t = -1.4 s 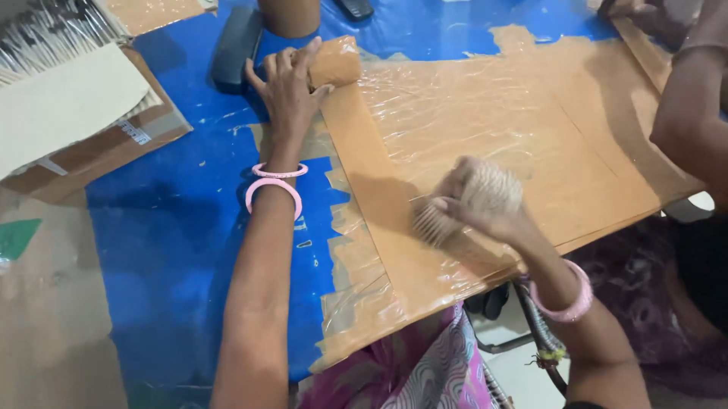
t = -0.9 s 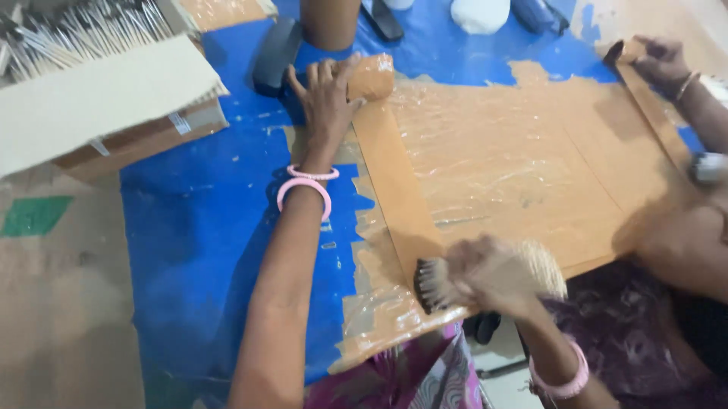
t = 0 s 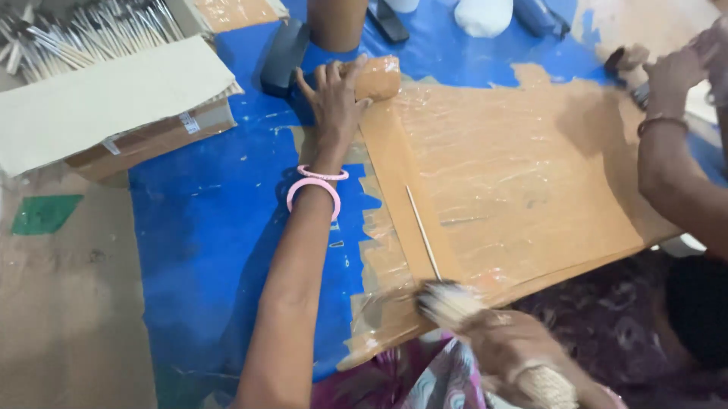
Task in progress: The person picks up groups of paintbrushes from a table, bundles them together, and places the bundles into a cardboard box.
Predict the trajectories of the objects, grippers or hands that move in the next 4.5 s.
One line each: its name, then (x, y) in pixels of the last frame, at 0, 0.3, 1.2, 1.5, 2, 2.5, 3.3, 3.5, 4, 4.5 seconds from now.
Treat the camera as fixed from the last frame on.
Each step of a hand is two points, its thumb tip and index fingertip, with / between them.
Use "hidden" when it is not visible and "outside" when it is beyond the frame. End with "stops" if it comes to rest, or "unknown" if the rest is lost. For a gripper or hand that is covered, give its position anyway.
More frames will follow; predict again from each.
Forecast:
bundle of wooden paintbrushes: (495, 343) (530, 254) (577, 122) stops
single wooden paintbrush: (424, 235) (424, 235) (425, 237) (428, 236) (445, 234) (427, 238) (421, 238) (424, 239) (450, 172) (490, 104)
left hand: (365, 100)/(360, 55) (372, 97)/(367, 50) (366, 98)/(362, 47) (364, 98)/(360, 48) (365, 98)/(359, 48) (362, 101)/(358, 51) (362, 100)/(357, 49) (363, 98)/(358, 48) (359, 96)/(352, 44) outside
right hand: (488, 347)/(486, 339) (500, 227)/(504, 207) (413, 170)/(417, 170) (418, 171)/(418, 171) (442, 188)/(441, 181) (426, 169)/(424, 165) (405, 175)/(415, 178) (407, 173)/(418, 173) (462, 155)/(464, 134) (503, 112)/(514, 105)

